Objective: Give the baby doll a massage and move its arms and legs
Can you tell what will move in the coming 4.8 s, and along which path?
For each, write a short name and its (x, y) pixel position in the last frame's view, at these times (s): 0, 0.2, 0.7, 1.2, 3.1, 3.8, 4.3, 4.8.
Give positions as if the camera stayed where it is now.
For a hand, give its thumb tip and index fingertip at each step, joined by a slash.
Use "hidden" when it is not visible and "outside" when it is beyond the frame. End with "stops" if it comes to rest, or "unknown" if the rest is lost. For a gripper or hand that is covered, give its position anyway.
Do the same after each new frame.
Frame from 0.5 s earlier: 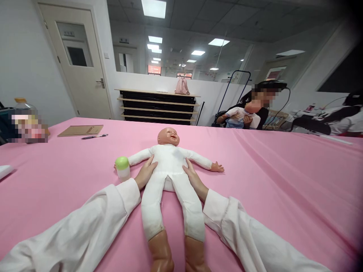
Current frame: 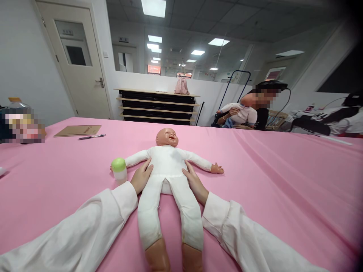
baby doll in white bodysuit: (167, 166) (167, 166) (167, 166) (167, 166) (167, 168) (170, 165) (206, 166) (263, 167)

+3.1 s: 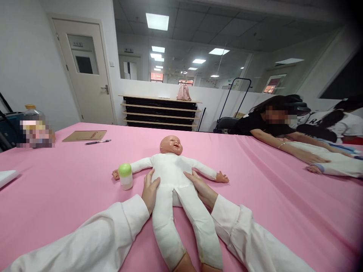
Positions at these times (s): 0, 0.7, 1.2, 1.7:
baby doll in white bodysuit: (171, 175) (174, 171) (210, 173) (266, 175)
left hand: (158, 178)/(155, 169) (159, 175)/(158, 166) (167, 182)/(172, 179) (168, 185)/(175, 185)

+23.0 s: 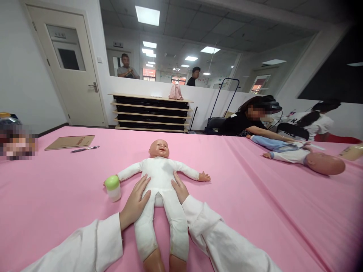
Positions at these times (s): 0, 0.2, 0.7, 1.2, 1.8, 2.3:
small bottle with green cap: (113, 188) (113, 188) (112, 186) (143, 191) (158, 196) (115, 186)
left hand: (149, 190)/(151, 178) (149, 190)/(151, 178) (133, 192)/(133, 178) (147, 189)/(151, 176) (158, 197)/(171, 189) (120, 178)/(112, 170)
right hand: (171, 179)/(172, 170) (171, 179)/(173, 171) (172, 180)/(174, 171) (163, 176)/(153, 177) (166, 175)/(154, 176) (162, 178)/(153, 175)

